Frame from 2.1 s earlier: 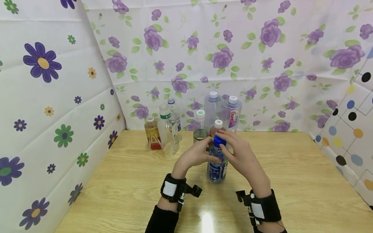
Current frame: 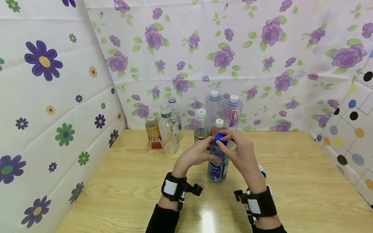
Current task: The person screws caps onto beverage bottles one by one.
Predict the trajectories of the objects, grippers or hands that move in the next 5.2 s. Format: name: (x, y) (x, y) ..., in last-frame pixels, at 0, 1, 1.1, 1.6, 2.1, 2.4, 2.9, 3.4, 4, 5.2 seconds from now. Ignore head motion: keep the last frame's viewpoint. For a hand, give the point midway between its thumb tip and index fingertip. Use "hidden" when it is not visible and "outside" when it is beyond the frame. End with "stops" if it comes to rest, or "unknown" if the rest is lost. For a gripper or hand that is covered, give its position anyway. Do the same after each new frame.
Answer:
blue sports drink bottle: (219, 160) (219, 160) (219, 160) (218, 160) (218, 160) (219, 161) (219, 160) (218, 161) (218, 160) (248, 143)
large blue bottle cap: (221, 139) (220, 140) (220, 140) (221, 139) (221, 140) (221, 140) (220, 139) (220, 140) (220, 139) (255, 127)
left hand: (218, 149) (218, 148) (218, 148) (218, 148) (218, 148) (218, 148) (218, 148) (218, 147) (218, 148) (247, 133)
right hand: (217, 141) (215, 140) (215, 140) (214, 138) (213, 139) (215, 139) (213, 139) (212, 139) (217, 139) (259, 146)

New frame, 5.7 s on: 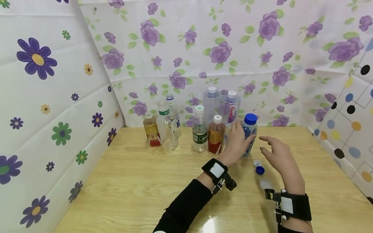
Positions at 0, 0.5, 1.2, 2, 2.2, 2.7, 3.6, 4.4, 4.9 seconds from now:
tea bottle with gold and red label: (152, 130) (152, 130) (152, 130) (152, 130) (151, 129) (151, 129) (150, 131) (142, 126) (137, 123)
left hand: (243, 127) (240, 126) (157, 114) (143, 128) (147, 127) (149, 127) (149, 129) (141, 123) (136, 118)
right hand: (255, 143) (256, 144) (255, 147) (258, 151) unknown

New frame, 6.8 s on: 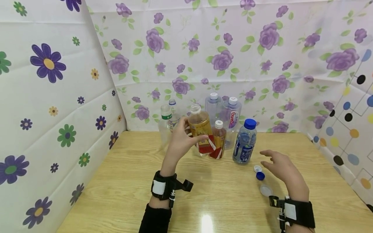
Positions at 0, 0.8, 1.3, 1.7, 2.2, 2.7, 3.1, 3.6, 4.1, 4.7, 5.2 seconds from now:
tea bottle with gold and red label: (202, 131) (232, 163) (232, 167) stops
small white bottle cap: (258, 169) (258, 169) (256, 169) (256, 169) (259, 167) (261, 153) (246, 147) (237, 145) (234, 147) stops
left hand: (198, 127) (229, 155) (230, 160) stops
right hand: (257, 157) (254, 159) (249, 165) (249, 170) (252, 165) (253, 153) (241, 148) (233, 147) (229, 148) stops

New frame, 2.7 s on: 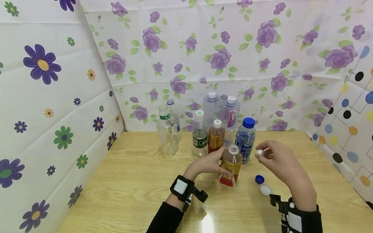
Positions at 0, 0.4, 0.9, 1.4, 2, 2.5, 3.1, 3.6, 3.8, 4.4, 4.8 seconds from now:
small white bottle cap: (260, 152) (245, 146) (236, 145) (232, 146) (233, 148) (233, 148) stops
right hand: (251, 152) (240, 147) (232, 146) (228, 147) stops

